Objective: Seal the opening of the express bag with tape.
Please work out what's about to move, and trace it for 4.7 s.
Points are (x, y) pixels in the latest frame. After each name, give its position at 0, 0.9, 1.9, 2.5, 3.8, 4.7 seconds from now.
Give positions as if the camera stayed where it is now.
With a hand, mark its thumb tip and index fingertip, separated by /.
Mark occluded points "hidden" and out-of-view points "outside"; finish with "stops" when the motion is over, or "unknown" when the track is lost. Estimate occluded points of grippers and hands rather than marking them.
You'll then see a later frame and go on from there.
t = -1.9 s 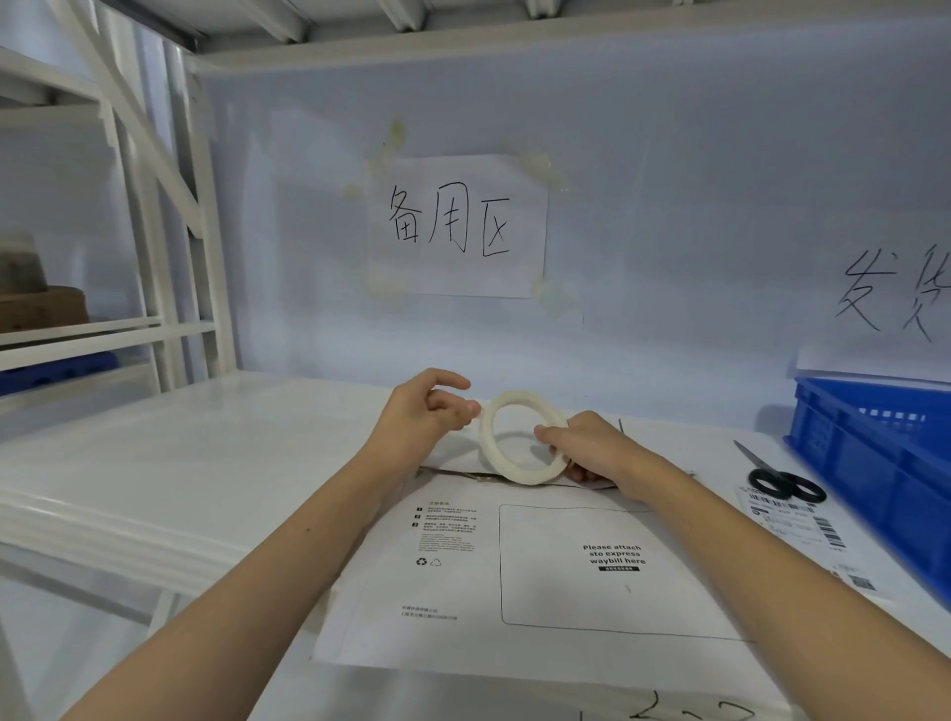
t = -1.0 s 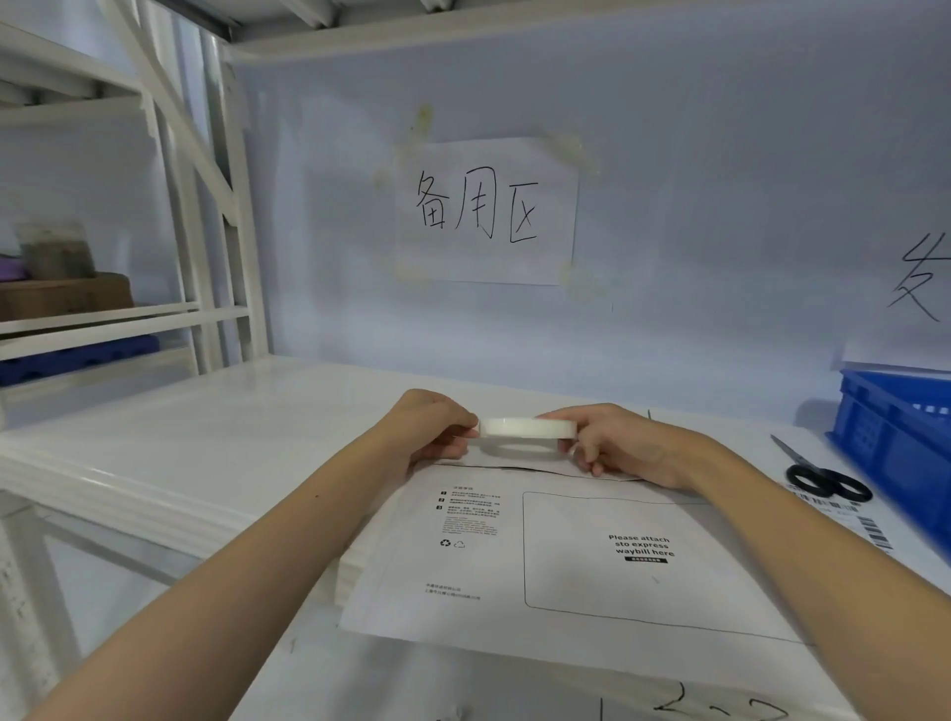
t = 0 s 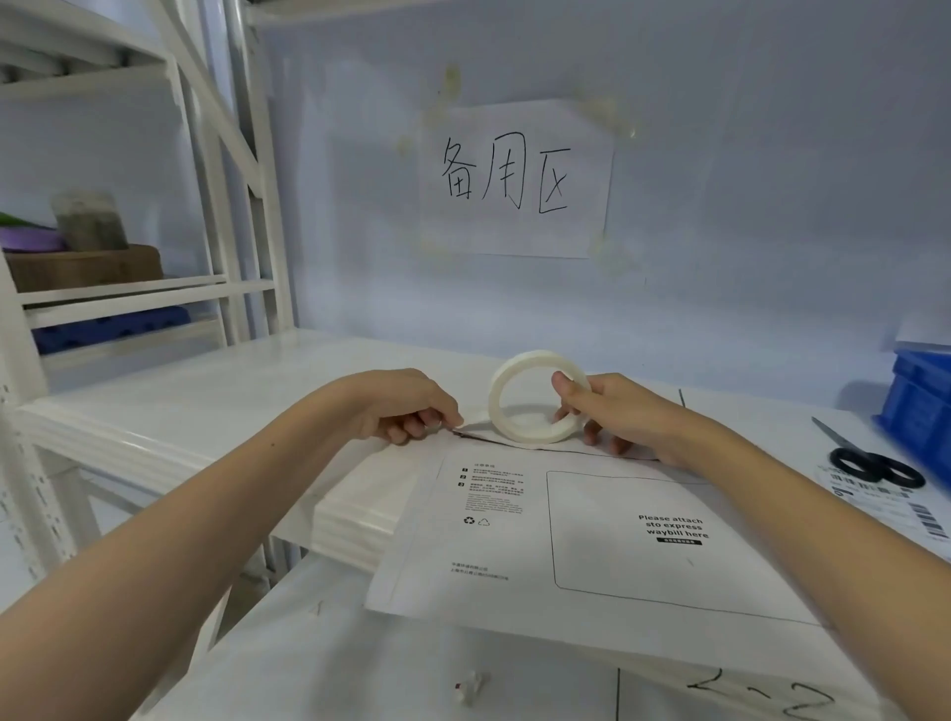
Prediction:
white tape roll: (539, 398) (543, 401) (542, 401) (538, 401) (535, 401) (560, 401)
left hand: (454, 429)/(438, 418) (455, 440)/(439, 430) (455, 442)/(438, 433) (452, 438)/(453, 420) (489, 436)/(458, 425) (485, 446)/(457, 430)
right hand: (552, 367)/(556, 420) (571, 346)/(557, 398) (569, 352)/(563, 396) (556, 348)/(536, 381) (555, 351)/(526, 379) (563, 333)/(567, 367)

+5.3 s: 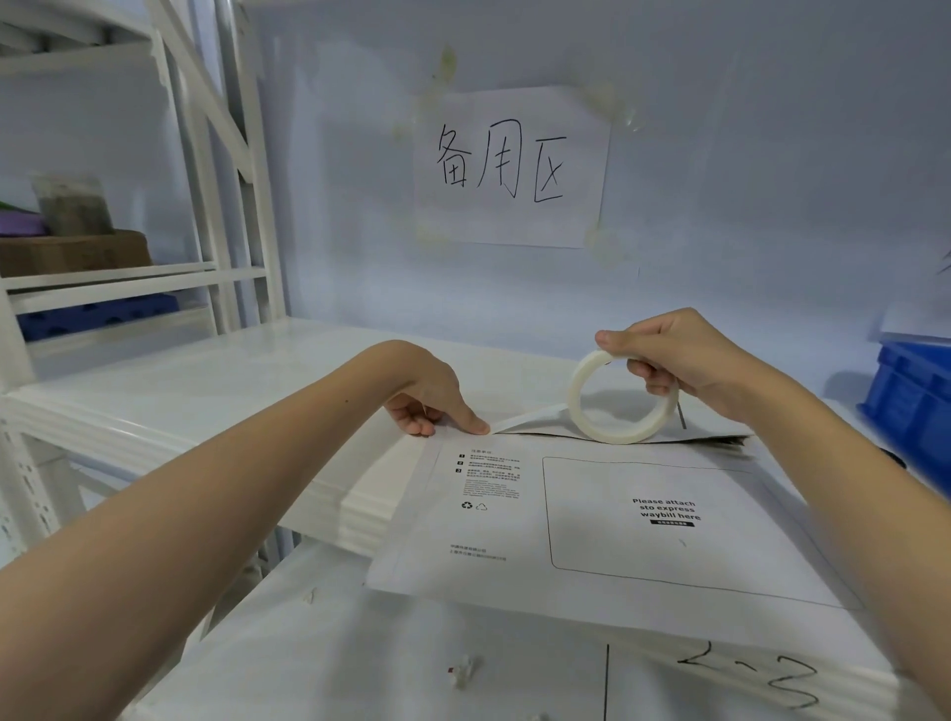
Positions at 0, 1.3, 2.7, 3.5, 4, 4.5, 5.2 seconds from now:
white express envelope: (606, 523) (603, 518) (603, 517) (604, 516) (602, 517) (604, 516) (505, 501)
left hand: (481, 433)/(452, 417) (500, 423)/(485, 417) (521, 429)/(483, 419) (542, 427)/(491, 424) (525, 434)/(484, 422) (529, 425)/(479, 419) (476, 415)/(441, 411)
right hand: (592, 337)/(618, 367) (630, 333)/(646, 375) (619, 335)/(635, 377) (632, 331)/(670, 377) (630, 335)/(667, 377) (636, 338)/(681, 369) (607, 342)/(623, 394)

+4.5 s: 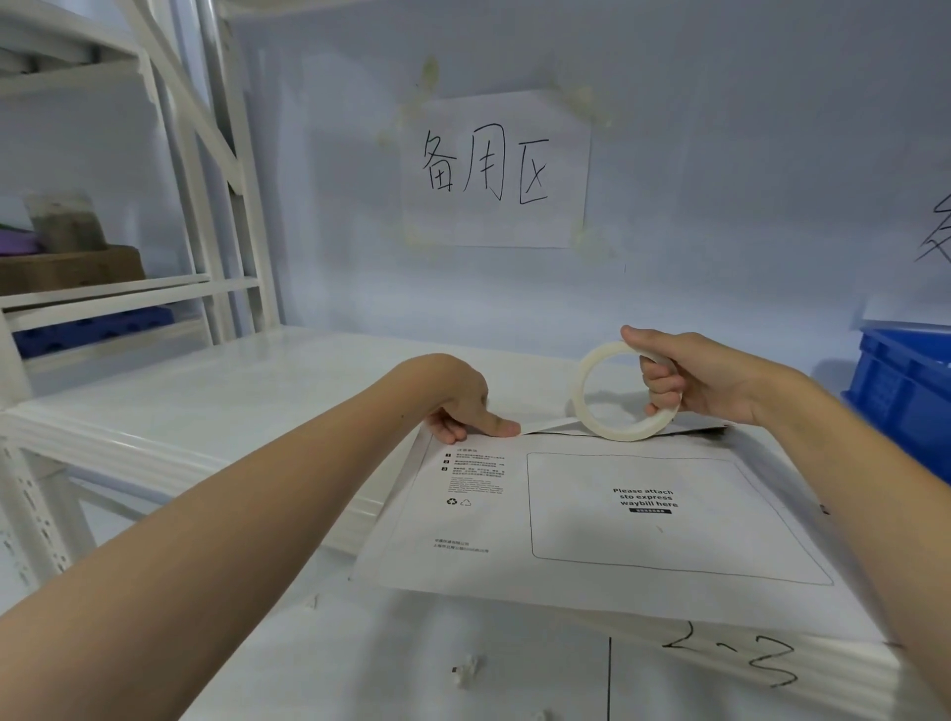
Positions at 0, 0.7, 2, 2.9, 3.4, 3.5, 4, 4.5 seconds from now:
white tape roll: (626, 391) (589, 394) (614, 391) (637, 401) (637, 400) (636, 399) (641, 397) (655, 402)
white express envelope: (594, 510) (496, 498) stops
left hand: (519, 423)/(470, 419) (467, 416)/(433, 413) (488, 418)/(424, 417) (507, 426)/(439, 410) (517, 423)/(496, 415) (535, 412)/(494, 415) (541, 428)/(491, 427) (555, 416)/(502, 418)
right hand: (618, 334)/(663, 363) (590, 339)/(607, 389) (605, 322)/(618, 377) (614, 337)/(625, 386) (640, 342)/(657, 381) (637, 339)/(655, 379) (631, 337)/(627, 384) (656, 347)/(653, 399)

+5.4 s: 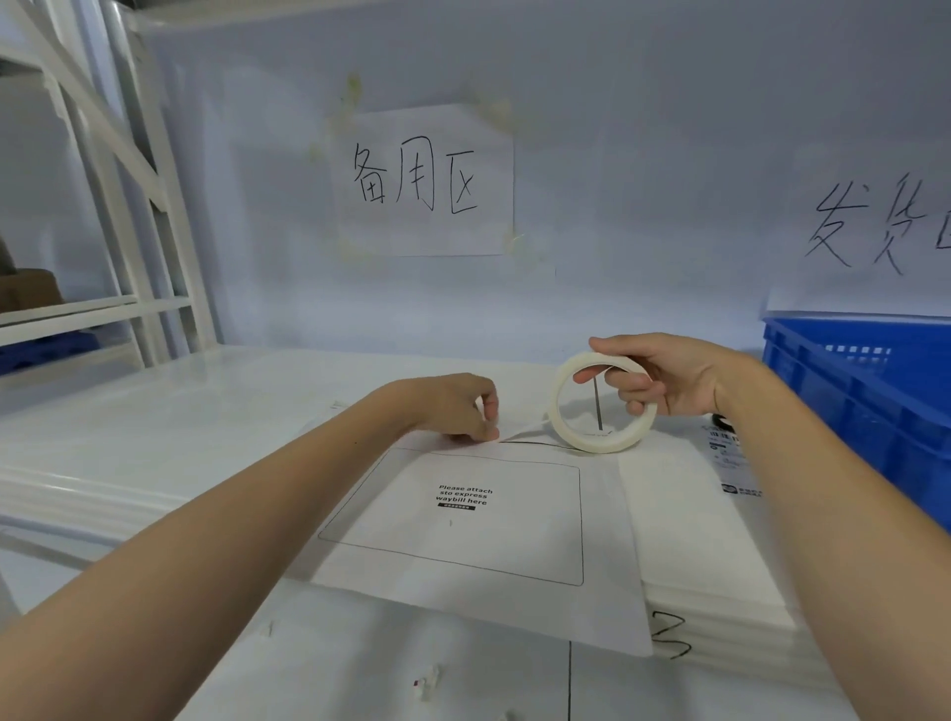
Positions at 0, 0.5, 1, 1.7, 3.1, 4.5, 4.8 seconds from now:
white tape roll: (602, 403) (596, 403) (595, 401) (638, 406) (647, 407) (595, 399) (592, 402)
white express envelope: (435, 501) (436, 502) (435, 500) (433, 499) (431, 501) (344, 486) (344, 486)
left hand: (493, 435)/(485, 424) (527, 439)/(483, 430) (521, 448)/(487, 432) (539, 427)/(504, 440) (583, 434)/(522, 429) (517, 425)/(457, 429) (512, 438)/(454, 431)
right hand: (588, 345)/(576, 386) (581, 342)/(593, 393) (590, 342)/(611, 379) (617, 345)/(635, 386) (634, 345)/(658, 381) (592, 340)/(607, 380) (586, 344)/(593, 387)

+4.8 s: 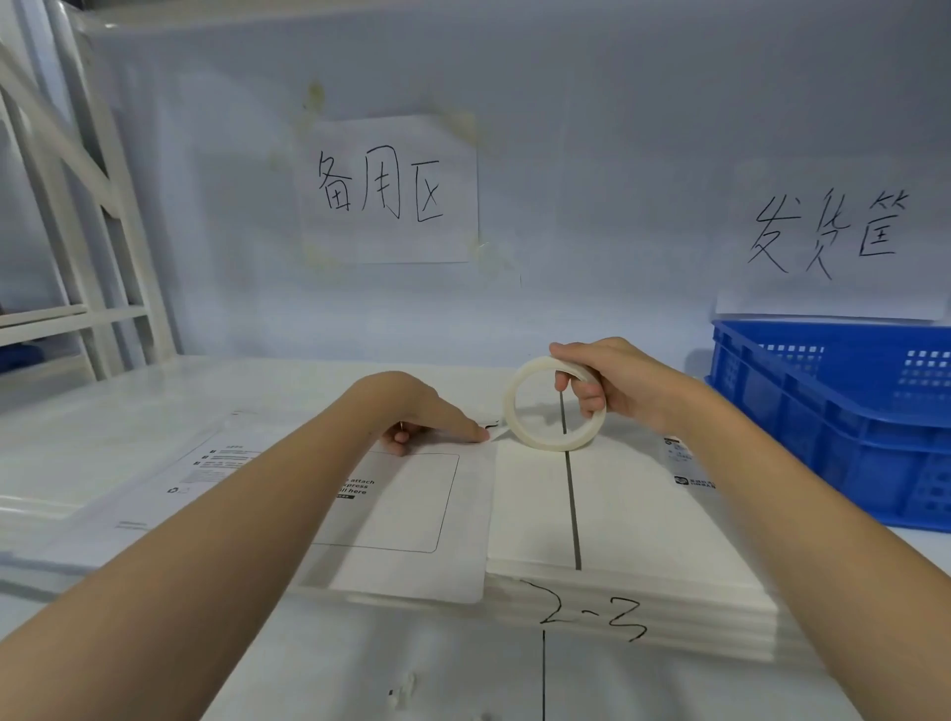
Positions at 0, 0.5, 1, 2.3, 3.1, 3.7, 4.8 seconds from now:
white tape roll: (554, 403) (567, 401) stops
black-handled scissors: hidden hidden hidden (682, 408) (731, 364) (536, 446) (518, 444)
left hand: (480, 440)/(423, 435) (482, 441)/(429, 433) (493, 401)/(465, 414) (528, 385)/(538, 391) (534, 381)/(547, 382) (535, 377)/(550, 379) (540, 371)/(548, 377)
right hand: (548, 347)/(555, 388) (563, 346)/(563, 385) (563, 350)/(579, 379) (697, 403)/(700, 402) (742, 366)/(748, 405) (512, 430)/(553, 486) (490, 425)/(527, 476)

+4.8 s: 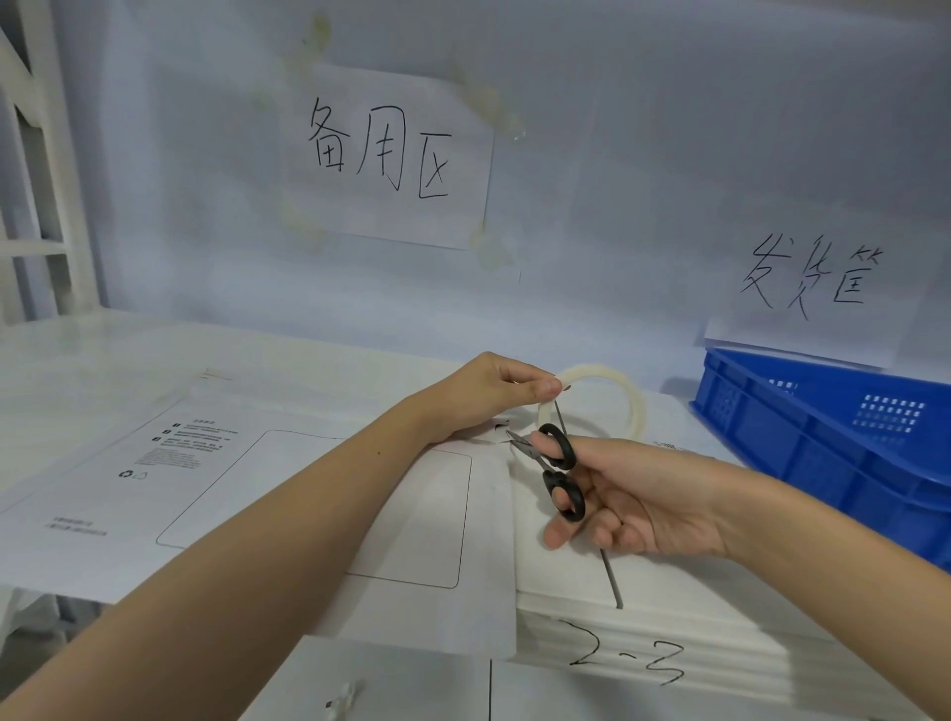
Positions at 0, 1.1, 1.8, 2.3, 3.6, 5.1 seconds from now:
black-handled scissors: (551, 462) (549, 462) (544, 463) (547, 463) (554, 469) (623, 497)
right hand: (525, 439)/(561, 499) (521, 440)/(558, 503) (511, 441)/(547, 503) (516, 440)/(547, 501) (528, 450)/(555, 516) (634, 513)/(647, 571)

